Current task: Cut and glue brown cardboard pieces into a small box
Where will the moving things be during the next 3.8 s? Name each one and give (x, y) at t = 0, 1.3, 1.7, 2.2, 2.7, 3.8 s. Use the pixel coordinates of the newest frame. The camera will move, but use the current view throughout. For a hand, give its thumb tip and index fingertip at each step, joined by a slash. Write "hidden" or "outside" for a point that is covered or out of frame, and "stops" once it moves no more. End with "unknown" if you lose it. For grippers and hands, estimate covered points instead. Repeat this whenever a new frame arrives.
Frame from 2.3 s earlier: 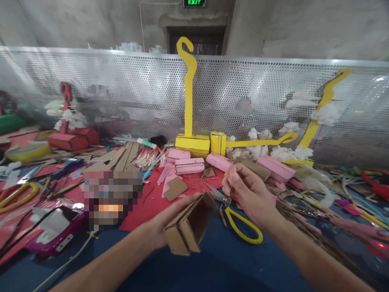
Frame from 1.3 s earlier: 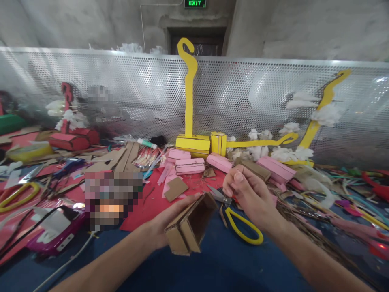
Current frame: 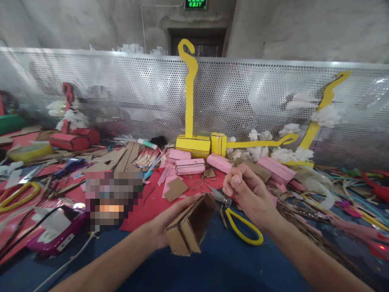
right hand: (233, 176)/(238, 185) (234, 205)/(229, 201) (233, 206)/(231, 206) (235, 207)/(232, 208) (237, 205)/(236, 208) (231, 208)/(234, 216)

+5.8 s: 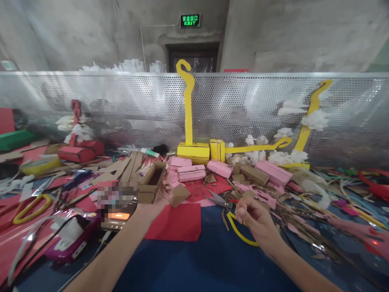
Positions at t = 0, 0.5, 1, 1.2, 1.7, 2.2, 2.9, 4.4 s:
open brown cardboard box: (151, 182) (171, 199) (198, 222) (206, 222) (218, 222) (221, 224) (217, 225) (217, 228)
flat brown cardboard square: (179, 195) (179, 195) (179, 195) (179, 195) (179, 195) (184, 194) (188, 188) (200, 195)
right hand: (239, 207)/(244, 215) (234, 212)/(238, 223) (260, 185)/(269, 178) (236, 205)/(230, 201) (225, 220)/(220, 213) (229, 221)/(220, 213) (224, 224)/(217, 215) (248, 215)/(241, 204)

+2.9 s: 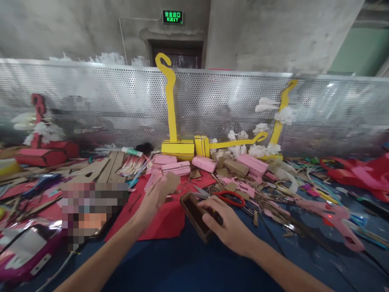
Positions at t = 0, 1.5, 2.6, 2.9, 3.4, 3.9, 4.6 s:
flat brown cardboard square: (170, 184) (180, 190) (174, 183) (171, 178) (167, 178) (172, 176) (177, 184)
scissors with yellow and red handles: (220, 198) (220, 198) (222, 194) (220, 183) (220, 184) (209, 196) (195, 214)
left hand: (167, 178)/(173, 177) (178, 189)/(176, 181) (175, 183)/(174, 178) (178, 187)/(174, 175) (177, 187)/(175, 182) (178, 189)/(178, 185) (186, 200)/(188, 195)
right hand: (205, 215)/(199, 208) (229, 205)/(224, 196) (232, 199)/(228, 191) (229, 187)/(232, 179) (232, 186)/(233, 176) (216, 208)/(219, 193) (206, 225)/(207, 205)

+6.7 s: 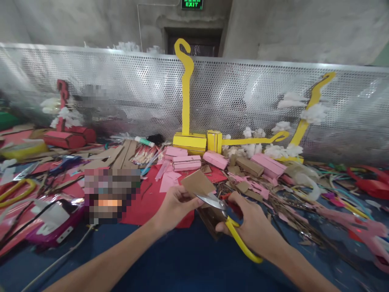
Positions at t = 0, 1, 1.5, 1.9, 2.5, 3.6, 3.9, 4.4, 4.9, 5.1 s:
flat brown cardboard square: (199, 187) (203, 189) (203, 189) (206, 185) (205, 192) (206, 179) (210, 187) stops
scissors with yellow and red handles: (229, 215) (229, 215) (228, 216) (228, 212) (237, 198) (240, 202) (237, 208) stops
left hand: (207, 202)/(210, 195) (209, 205)/(213, 200) (209, 205)/(213, 199) (202, 191)/(203, 187) (189, 175)/(195, 179) (200, 189)/(192, 188) (204, 196)/(193, 197) stops
right hand: (215, 224)/(227, 209) (214, 224)/(222, 207) (213, 224)/(227, 217) (217, 218)/(228, 212) (232, 205)/(240, 187) (230, 210)/(237, 197) (225, 216)/(235, 206) (226, 216)/(238, 209) (226, 217)/(246, 218) (225, 217)/(245, 219)

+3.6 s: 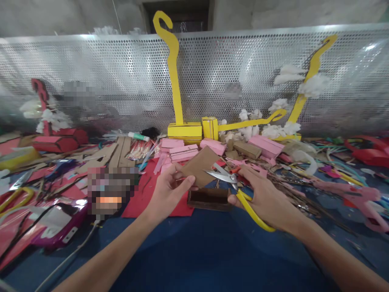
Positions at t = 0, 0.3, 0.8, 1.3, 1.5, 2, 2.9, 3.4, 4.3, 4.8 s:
flat brown cardboard square: (201, 167) (207, 174) (206, 174) (208, 174) (207, 174) (206, 173) (183, 157) (195, 166) (190, 163) (190, 162)
scissors with yellow and red handles: (238, 186) (235, 192) (236, 192) (237, 193) (237, 192) (234, 192) (240, 177) (231, 190) (233, 189) (234, 187)
left hand: (196, 178)/(189, 177) (201, 184)/(190, 186) (202, 186)/(192, 184) (203, 184)/(190, 186) (203, 184)/(190, 186) (199, 183)/(192, 185) (180, 165)/(181, 162) (188, 170)/(189, 175) (181, 166)/(180, 173) (180, 166)/(181, 169)
right hand: (229, 194)/(235, 181) (224, 200)/(234, 190) (225, 200)/(237, 192) (224, 201)/(244, 200) (224, 201)/(244, 201) (223, 200)/(237, 196) (232, 183)/(242, 174) (222, 203)/(230, 188) (226, 198)/(233, 186) (227, 198)/(233, 185)

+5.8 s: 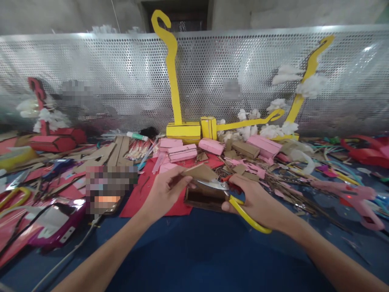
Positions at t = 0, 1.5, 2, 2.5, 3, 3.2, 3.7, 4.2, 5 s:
flat brown cardboard square: (200, 174) (201, 174) (187, 163) (212, 187) (215, 190) (214, 189) (216, 195) (216, 196) (197, 170)
scissors with yellow and red handles: (230, 192) (230, 194) (236, 179) (244, 178) (249, 176) (247, 178) (243, 183) (243, 183) (255, 166)
left hand: (191, 177)/(193, 179) (194, 176)/(195, 180) (183, 166)/(184, 168) (206, 188)/(206, 192) (206, 191)/(207, 196) (205, 188)/(206, 192) (208, 191)/(208, 198) (209, 193)/(209, 198) (190, 173)/(191, 177)
right hand: (221, 205)/(225, 189) (222, 202)/(241, 198) (226, 188)/(237, 177) (228, 189)/(231, 196) (231, 192)/(237, 203) (228, 192)/(238, 208) (226, 200)/(237, 213) (225, 200)/(238, 211) (236, 170)/(247, 184)

